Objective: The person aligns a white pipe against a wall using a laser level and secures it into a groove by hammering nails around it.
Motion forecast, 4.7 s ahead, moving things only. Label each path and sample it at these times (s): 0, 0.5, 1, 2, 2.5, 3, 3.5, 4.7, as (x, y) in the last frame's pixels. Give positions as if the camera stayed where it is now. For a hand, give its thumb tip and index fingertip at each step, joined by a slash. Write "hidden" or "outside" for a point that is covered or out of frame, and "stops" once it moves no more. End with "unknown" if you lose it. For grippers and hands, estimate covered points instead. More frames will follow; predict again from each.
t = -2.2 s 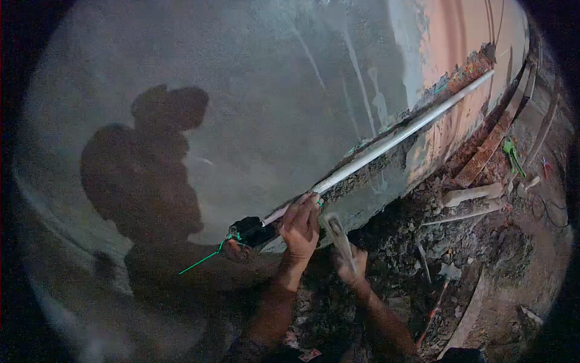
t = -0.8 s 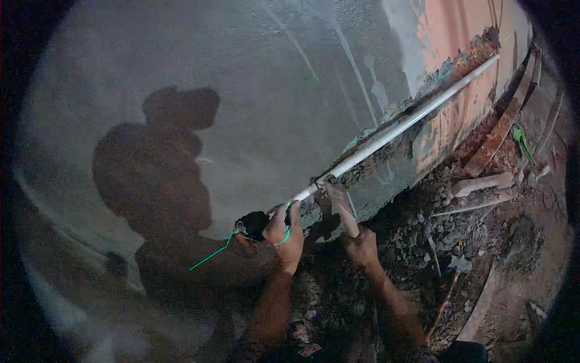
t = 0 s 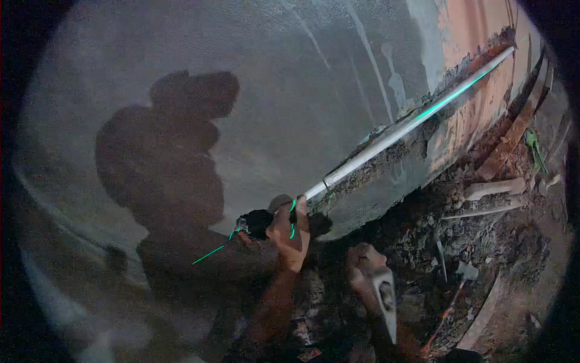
wooden-handled hammer: (382, 290) (388, 309) (342, 221) (377, 275) (345, 226) (402, 297) (405, 285) (340, 214)
right hand: (355, 255)/(356, 253) (352, 244)/(356, 245) (352, 245)/(358, 235) (360, 252)/(361, 240) (359, 246)/(361, 236) (360, 248)/(365, 243) (370, 234)/(374, 223) (355, 241)/(361, 224)

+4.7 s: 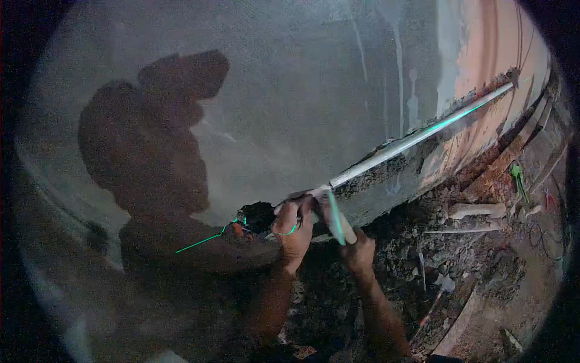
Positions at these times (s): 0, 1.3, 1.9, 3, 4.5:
wooden-handled hammer: (333, 216) (362, 228) (329, 220) (416, 308) (430, 308)
left hand: (309, 200)/(305, 203) (309, 199)/(304, 201) (308, 204)/(305, 202) (275, 229)/(272, 221) (273, 220)/(269, 214)
right hand: (346, 243)/(353, 228) (342, 245)/(346, 249) (316, 243)/(318, 249) (409, 291)/(411, 296) (417, 296)/(418, 301)

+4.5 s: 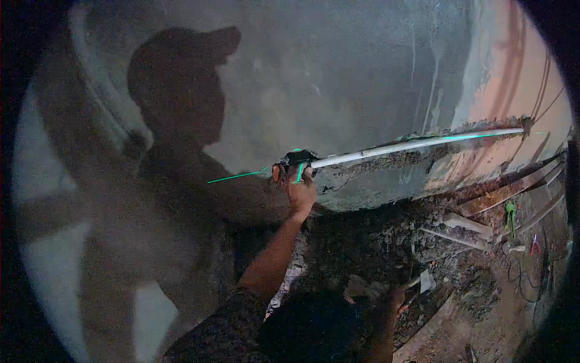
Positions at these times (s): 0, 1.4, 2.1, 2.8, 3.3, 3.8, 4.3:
wooden-handled hammer: (418, 282) (421, 275) (436, 281) (450, 279) (421, 270) stops
white pipe: (426, 142) (424, 142) (441, 140) (449, 136) (426, 146) stops
left hand: (313, 169)/(310, 165) (333, 173)/(326, 161) (341, 176)/(333, 162) (464, 167)/(468, 145) (458, 150)/(459, 133) (459, 155)/(460, 138) (464, 157)/(464, 140)
right hand: (403, 282)/(403, 288) (405, 284)/(404, 289) (407, 285)/(405, 291) (419, 283)/(421, 289) (438, 226)/(444, 224) (455, 148)/(457, 143) (451, 267)/(449, 266)

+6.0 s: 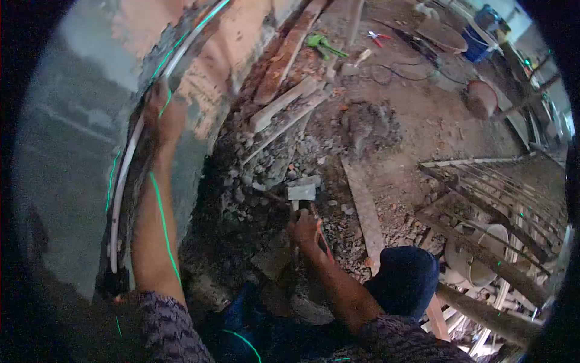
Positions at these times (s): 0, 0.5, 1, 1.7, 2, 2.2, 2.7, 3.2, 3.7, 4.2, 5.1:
white pipe: (148, 109) (160, 83) (159, 98) (155, 92) stops
left hand: (177, 97)/(169, 78) (176, 99)/(167, 79) (183, 97)/(166, 82) (176, 103)/(165, 82) (172, 101)/(164, 86) (169, 100)/(161, 85) (165, 109)/(165, 89) (162, 101)/(162, 86) stops
right hand: (297, 217)/(305, 213) (294, 220)/(301, 217) (390, 184)/(396, 186) (388, 172)/(396, 170) (361, 135)/(365, 134) (281, 96)/(283, 99) (173, 75)/(177, 74) (169, 78)/(172, 75) (170, 80)/(172, 79) (177, 82)/(175, 69) (294, 231)/(306, 224)

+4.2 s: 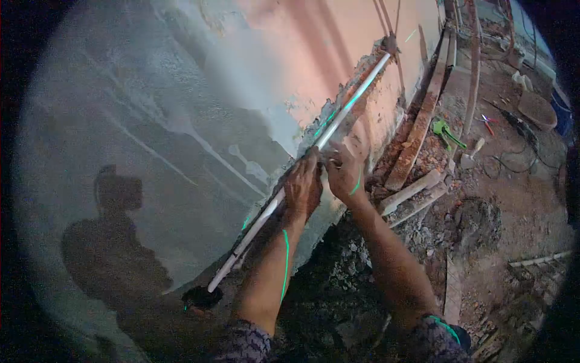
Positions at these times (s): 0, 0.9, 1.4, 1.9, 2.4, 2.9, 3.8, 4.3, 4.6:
wooden-handled hammer: (385, 327) (403, 286) (371, 209) (346, 174) (379, 190) (372, 205) (434, 266) stops
left hand: (317, 169)/(318, 151) (317, 169)/(318, 149) (317, 168)/(319, 145) (315, 172)/(317, 149) (318, 170)/(319, 146) (318, 173)/(319, 147) (328, 189)/(331, 183) (357, 221)/(354, 222) (353, 219)/(355, 223)
right hand: (334, 161)/(334, 148) (384, 309)/(396, 305) (346, 235)/(354, 229) (331, 210)/(343, 196) (339, 208)/(349, 198) (354, 245)/(365, 240) (415, 268)/(412, 270) (410, 270)/(407, 273) (406, 274)/(405, 276)

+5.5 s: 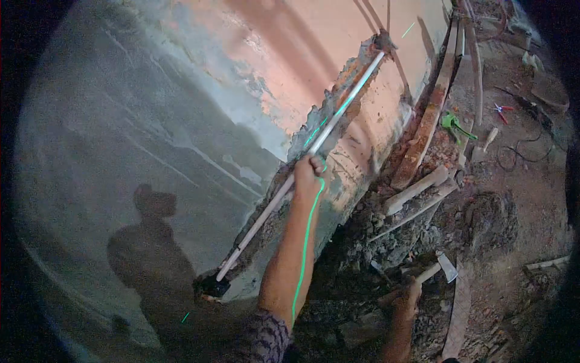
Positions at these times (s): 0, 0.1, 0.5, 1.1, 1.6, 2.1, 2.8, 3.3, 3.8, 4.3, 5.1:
wooden-handled hammer: (435, 270) (436, 269) (435, 269) (435, 270) (433, 271) (433, 270) (370, 180) (304, 136) (304, 137) (297, 145) (307, 147)
dark metal nail: (312, 154) (300, 165) (308, 162) (316, 189) (319, 205) (305, 174) (283, 123) (281, 122) (282, 126) (279, 125) (276, 130)
left hand: (308, 156)/(307, 164) (302, 163)/(300, 171) (314, 161)/(319, 162) (327, 186)/(330, 188) (327, 206)/(329, 205) (293, 173)/(292, 172) (275, 122)/(271, 114) (275, 117)/(271, 110) (273, 117)/(272, 113) (270, 116)/(270, 117) (271, 122)/(267, 121)
right hand: (414, 276)/(411, 278) (416, 277)/(413, 278) (415, 275)/(413, 276) (415, 276)/(412, 273) (417, 278)/(409, 274) (412, 274)/(404, 277) (343, 229)/(352, 216) (302, 190)/(313, 175) (298, 194)/(316, 175) (291, 197)/(309, 177) (295, 199)/(309, 184)

